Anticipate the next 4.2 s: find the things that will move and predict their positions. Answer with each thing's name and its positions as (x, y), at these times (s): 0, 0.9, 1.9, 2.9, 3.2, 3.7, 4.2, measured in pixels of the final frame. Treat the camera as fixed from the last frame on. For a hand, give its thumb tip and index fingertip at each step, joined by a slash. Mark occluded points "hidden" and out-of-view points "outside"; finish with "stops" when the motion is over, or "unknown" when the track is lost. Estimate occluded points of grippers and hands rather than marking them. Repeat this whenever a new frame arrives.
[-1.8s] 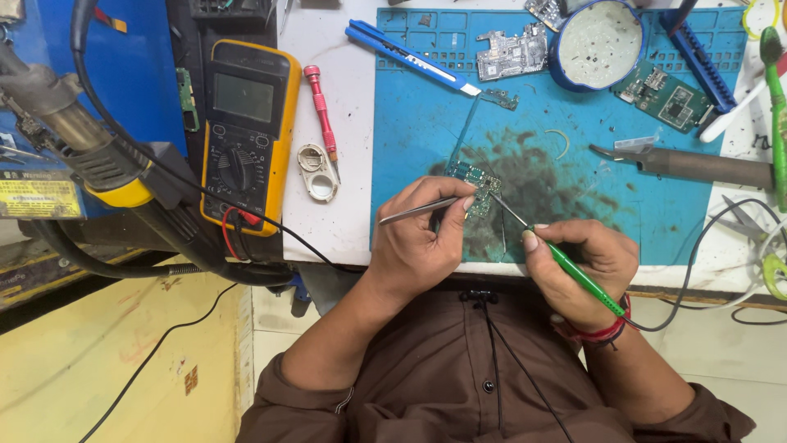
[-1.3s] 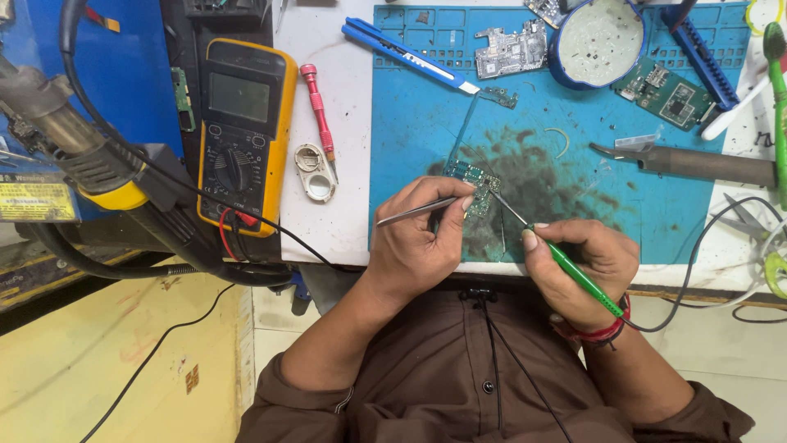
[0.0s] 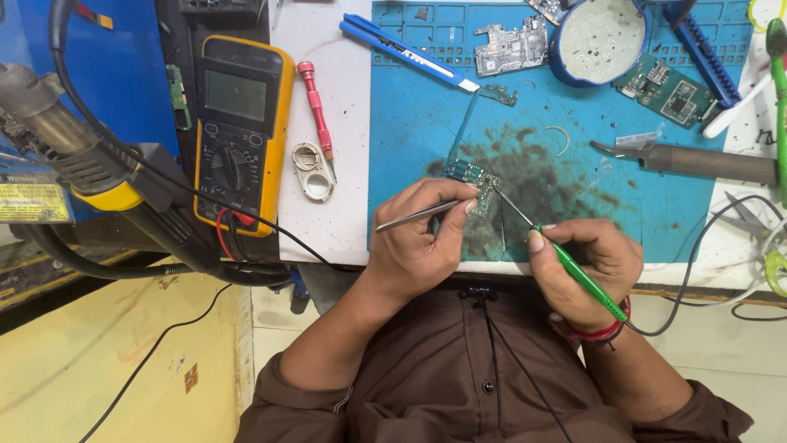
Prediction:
green soldering iron: (564, 258) (561, 259) (529, 207) (547, 253) stops
metal tweezers: (422, 214) (429, 216) (399, 215) (417, 214) stops
left hand: (470, 200)/(469, 191) (472, 201)/(473, 195) (450, 194)/(443, 183) (458, 194)/(454, 185) stops
right hand: (536, 233)/(550, 231) (534, 236)/(548, 234) (483, 213)/(511, 170) (519, 229)/(538, 226) stops

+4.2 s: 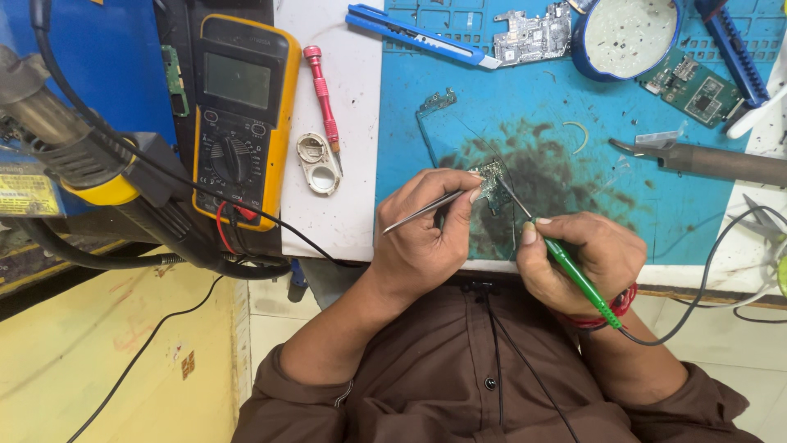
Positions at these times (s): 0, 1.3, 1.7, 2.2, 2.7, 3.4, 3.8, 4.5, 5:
green soldering iron: (557, 251) (549, 251) (545, 209) (560, 217) (559, 253) stops
right hand: (528, 225)/(549, 224) (522, 227)/(543, 224) (504, 212)/(529, 182) (538, 215)/(550, 181) (537, 227)/(554, 228) (527, 228)/(547, 227) (529, 230)/(548, 229) (538, 232)/(559, 234) (532, 233)/(553, 234)

